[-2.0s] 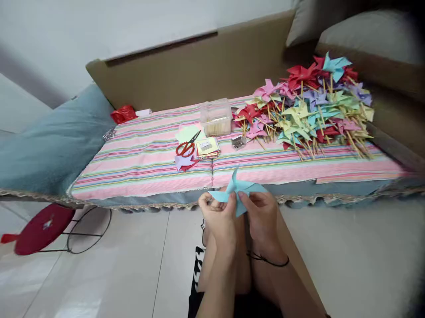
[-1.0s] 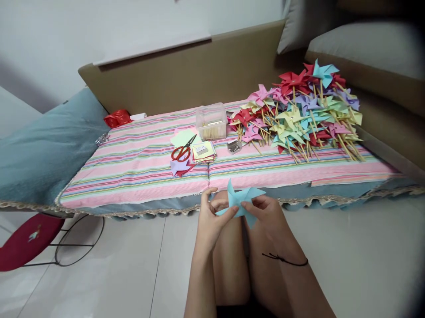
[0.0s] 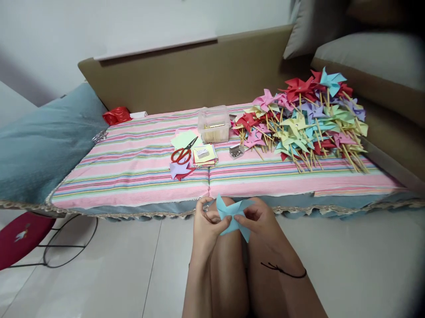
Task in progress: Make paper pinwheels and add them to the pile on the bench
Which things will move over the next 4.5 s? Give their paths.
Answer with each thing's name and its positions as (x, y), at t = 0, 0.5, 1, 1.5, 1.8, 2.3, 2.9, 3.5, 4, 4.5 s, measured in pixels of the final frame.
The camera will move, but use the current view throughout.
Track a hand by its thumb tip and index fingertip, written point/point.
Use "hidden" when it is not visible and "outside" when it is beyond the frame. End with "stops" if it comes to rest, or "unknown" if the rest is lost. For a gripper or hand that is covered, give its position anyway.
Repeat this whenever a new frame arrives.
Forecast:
light blue paper pinwheel: (233, 216) (218, 203) (226, 201) (222, 199) (222, 201) (221, 201) (220, 202) (222, 205) (224, 208) (225, 208)
left hand: (232, 215)/(213, 202) (217, 199)/(202, 198) (225, 197)/(213, 196) (221, 197)/(208, 196) (220, 198)/(207, 196) (220, 198)/(205, 196) (218, 199)/(202, 198) (223, 207)/(202, 206) (229, 210)/(205, 207) (231, 211)/(205, 207)
right hand: (234, 216)/(238, 222) (241, 155)/(238, 156) (238, 154)/(235, 157) (239, 153)/(236, 153) (245, 164)/(244, 165) (248, 168)/(247, 168) (254, 172)/(255, 176) (233, 211)/(231, 210) (235, 214)/(235, 217) (236, 214)/(234, 217)

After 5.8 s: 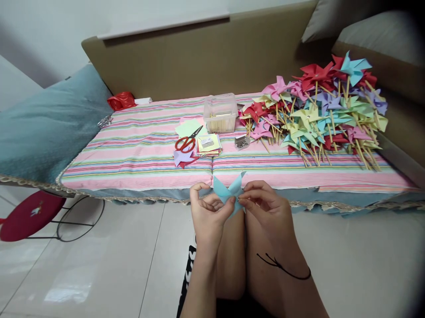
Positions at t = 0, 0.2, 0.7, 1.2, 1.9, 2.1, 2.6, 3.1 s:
light blue paper pinwheel: (230, 193) (230, 193) (229, 193) (230, 194) (233, 199) (235, 200) (235, 202) (235, 198)
right hand: (240, 199)/(240, 199) (240, 199)/(240, 199) (239, 198)/(239, 200) (237, 199)/(239, 200) (240, 203)/(258, 187) (241, 203)/(260, 185) (240, 203)/(261, 183) (243, 201)/(261, 174)

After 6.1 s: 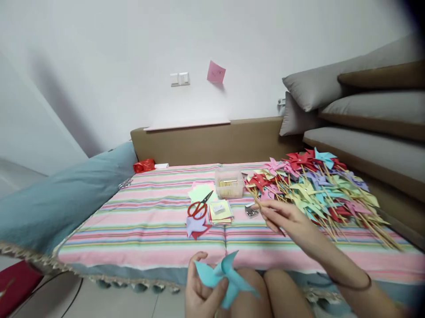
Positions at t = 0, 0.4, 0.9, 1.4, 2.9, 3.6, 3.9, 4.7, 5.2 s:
light blue paper pinwheel: (224, 277) outside outside outside outside outside outside outside outside
thin wooden stick: (270, 217) outside outside outside (285, 314) outside outside outside outside
left hand: (227, 274)/(204, 255) outside/(254, 282) outside/(268, 296) outside/(263, 292) (269, 312)/(240, 267) (277, 314)/(245, 271) outside/(243, 271) outside/(246, 276) outside/(246, 278)
right hand: (260, 208)/(256, 215) outside/(298, 312) outside outside outside/(289, 314) outside outside outside outside

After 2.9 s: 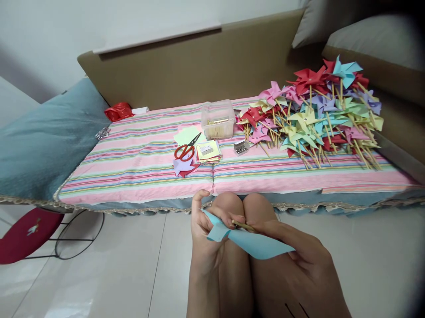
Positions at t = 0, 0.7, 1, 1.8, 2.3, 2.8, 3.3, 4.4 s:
light blue paper pinwheel: (234, 235) (240, 241) (239, 243) (243, 249) (243, 250) (240, 247) (242, 257) (239, 249)
thin wooden stick: (247, 227) (251, 232) (251, 233) (254, 237) (256, 239) (251, 236) (255, 248) (255, 243)
left hand: (230, 229)/(208, 196) (237, 230)/(212, 198) (235, 234)/(211, 198) (237, 241)/(212, 202) (238, 242)/(212, 204) (221, 233)/(210, 204) (224, 238)/(212, 206) (232, 233)/(207, 200)
right hand: (262, 244)/(250, 228) (267, 244)/(257, 233) (270, 246)/(258, 232) (271, 252)/(261, 235) (275, 251)/(265, 239) (267, 250)/(258, 237) (272, 258)/(259, 246) (270, 257)/(261, 243)

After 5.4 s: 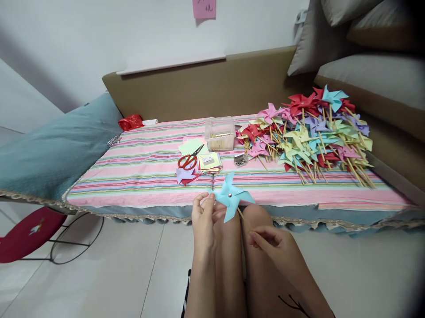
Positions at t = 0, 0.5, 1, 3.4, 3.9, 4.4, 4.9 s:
light blue paper pinwheel: (230, 196) (237, 192) (236, 189) (280, 98) (279, 101) (278, 106) (278, 106)
silver thumbtack: (230, 196) (237, 192) (236, 189) (280, 99) (279, 102) (277, 104) (276, 106)
thin wooden stick: (244, 221) (248, 217) (249, 215) (291, 112) (285, 115) hidden hidden
left hand: (214, 194)/(208, 195) (238, 202)/(228, 198) (234, 194)/(233, 201) unknown
right hand: (250, 232)/(249, 241) (254, 229)/(253, 238) (254, 225)/(252, 232) (298, 115)/(296, 119) (288, 117)/(290, 124) (253, 151)/(247, 153) (213, 167)/(210, 165)

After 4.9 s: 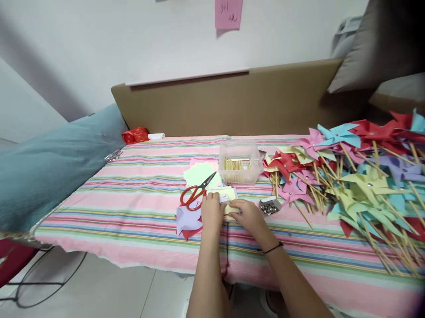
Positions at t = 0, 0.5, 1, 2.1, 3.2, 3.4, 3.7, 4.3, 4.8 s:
small white box: (224, 198) (203, 195) (201, 193) (225, 197) stops
pale yellow slit paper square: (226, 200) (223, 201) (223, 199) (254, 187) (262, 192) (266, 197) (264, 201) stops
left hand: (223, 204)/(222, 196) (205, 194)/(205, 197) (203, 191)/(203, 194) (227, 202)/(221, 194) (262, 193)/(257, 190) (257, 192)/(256, 190) (263, 197)/(255, 192) stops
right hand: (231, 212)/(226, 207) (232, 209)/(229, 211) (233, 207)/(232, 212) (267, 191)/(266, 196) (274, 195)/(276, 207) (277, 196)/(281, 207) (279, 200)/(279, 202) (275, 203)/(275, 206) (268, 201)/(273, 204)

